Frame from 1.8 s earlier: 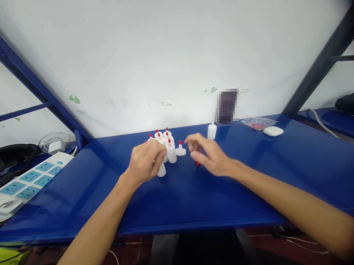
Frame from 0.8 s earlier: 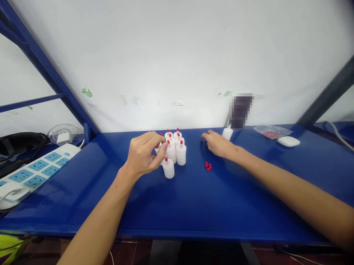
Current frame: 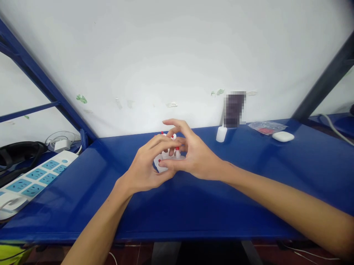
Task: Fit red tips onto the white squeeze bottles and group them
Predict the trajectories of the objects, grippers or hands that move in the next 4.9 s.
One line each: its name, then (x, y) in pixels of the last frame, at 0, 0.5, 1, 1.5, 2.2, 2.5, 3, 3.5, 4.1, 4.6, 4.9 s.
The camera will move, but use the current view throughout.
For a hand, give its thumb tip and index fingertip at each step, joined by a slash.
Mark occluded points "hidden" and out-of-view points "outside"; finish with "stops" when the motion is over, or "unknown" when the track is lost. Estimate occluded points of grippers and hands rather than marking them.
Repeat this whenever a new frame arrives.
white nozzle cap with red tip: hidden hidden hidden hidden hidden hidden hidden hidden hidden (200, 156) (195, 163)
white squeeze bottle: (221, 134) (221, 134) (221, 137) (217, 144) (214, 146) (212, 152) (207, 165) (210, 167) (212, 162) (205, 161) (205, 164)
bunch of small red tips: (204, 166) (204, 166) (204, 166) (204, 166) (200, 170) (198, 172) (194, 176) hidden hidden hidden hidden
left hand: (174, 164)/(183, 147) (165, 168)/(165, 160) (164, 171)/(166, 162) (167, 172)/(167, 172) (210, 164)/(199, 166) (206, 177)/(193, 185) (200, 160)/(192, 177) (207, 171)/(197, 183) (213, 189)/(198, 194) (212, 191)/(197, 194) (216, 197)/(202, 197)
right hand: (160, 167)/(161, 125) (228, 121)/(234, 109) (219, 131)/(219, 130) (213, 143)/(207, 139) (212, 148)/(204, 147) (210, 153)/(201, 151) (205, 169)/(204, 171) (204, 172)/(210, 175) (202, 161)/(210, 168) (198, 165)/(199, 161) (198, 170)/(197, 164)

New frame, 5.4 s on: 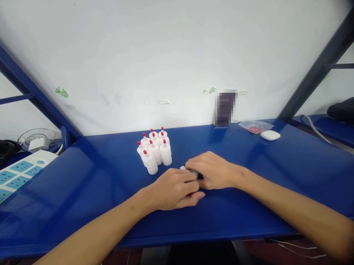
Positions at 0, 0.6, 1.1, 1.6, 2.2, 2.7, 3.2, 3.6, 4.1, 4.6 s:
white squeeze bottle: (195, 166) (196, 169) (193, 168) (197, 168) (195, 173) (197, 172) (197, 162) (199, 173) (194, 171) (195, 173)
left hand: (203, 194)/(191, 196) (202, 193)/(191, 194) (204, 195)/(191, 197) (197, 179)/(189, 187) (176, 148)/(177, 172) (189, 165)/(180, 180) (189, 166)/(178, 178) (193, 170)/(183, 178) (196, 174)/(182, 180) (197, 174)/(184, 180)
right hand: (193, 180)/(193, 175) (192, 173)/(185, 168) (189, 171)/(184, 162) (192, 174)/(187, 167) (189, 181)/(184, 172) (194, 178)/(190, 175) (191, 168)/(192, 167) (191, 179)/(192, 176) (188, 177)/(192, 173) (185, 177)/(193, 173)

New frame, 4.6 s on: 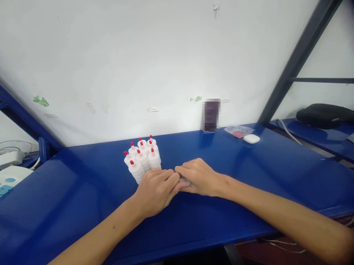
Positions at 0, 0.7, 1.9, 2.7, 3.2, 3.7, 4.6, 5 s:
white nozzle cap with red tip: hidden (177, 172) hidden hidden (181, 161) (172, 165) (186, 163) (190, 163)
white squeeze bottle: (184, 180) (169, 183) hidden hidden (165, 180) stops
left hand: (184, 183)/(173, 189) (175, 172)/(164, 181) (186, 187)/(171, 190) (185, 184)/(171, 187) (198, 221)/(180, 204) (198, 217)/(189, 208) (186, 200)/(193, 201) (176, 183)/(181, 181)
right hand: (174, 186)/(182, 181) (176, 181)/(172, 172) (174, 191)/(181, 188) (180, 181)/(180, 182) (178, 166)/(172, 161) (170, 173)/(167, 166) (185, 166)/(175, 164) (179, 162)/(181, 169)

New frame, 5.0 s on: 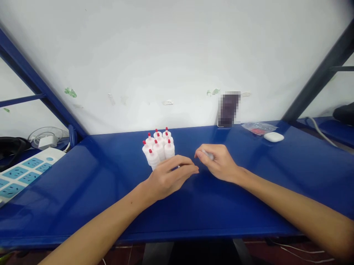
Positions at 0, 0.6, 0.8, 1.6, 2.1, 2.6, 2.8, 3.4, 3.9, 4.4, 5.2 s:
white nozzle cap with red tip: (207, 155) (204, 171) (202, 166) (196, 152) (183, 159) (205, 165) (206, 167) (210, 169) (195, 168) (184, 156) hidden
white squeeze bottle: (183, 169) (183, 169) (183, 169) (183, 169) (183, 169) (183, 169) (183, 169) (183, 169) (183, 170) (182, 170) (168, 164)
left hand: (194, 172)/(200, 170) (195, 174)/(201, 170) (196, 175)/(203, 169) (215, 213)/(212, 204) (224, 219)/(206, 206) (198, 171)/(199, 166) (199, 172)/(202, 168) (199, 175)/(205, 169) (189, 166)/(191, 163) (181, 152)/(175, 155) (158, 140)/(154, 145)
right hand: (197, 153)/(197, 160) (193, 176)/(202, 179) (192, 175)/(200, 181) (191, 157)/(187, 150) (179, 167)/(179, 158) (202, 166)/(200, 162) (201, 173)/(199, 166) (197, 174)/(198, 169) (198, 164)/(190, 153) (186, 172)/(191, 168) (173, 171)/(178, 173)

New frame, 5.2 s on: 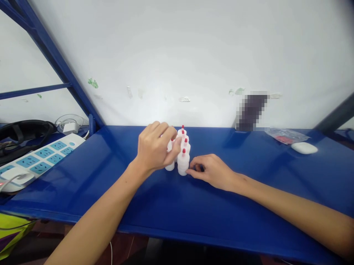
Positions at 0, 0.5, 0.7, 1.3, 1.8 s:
white squeeze bottle: (183, 163) (180, 160) (180, 160) (180, 162) (191, 168)
left hand: (179, 138)/(173, 143) (169, 133)/(165, 142) (175, 137)/(171, 142) (185, 149)/(179, 148) (197, 158)/(191, 159)
right hand: (188, 171)/(192, 173) (192, 173)/(195, 173) (194, 174)/(186, 170) (197, 172)/(196, 170) (201, 171)/(194, 163)

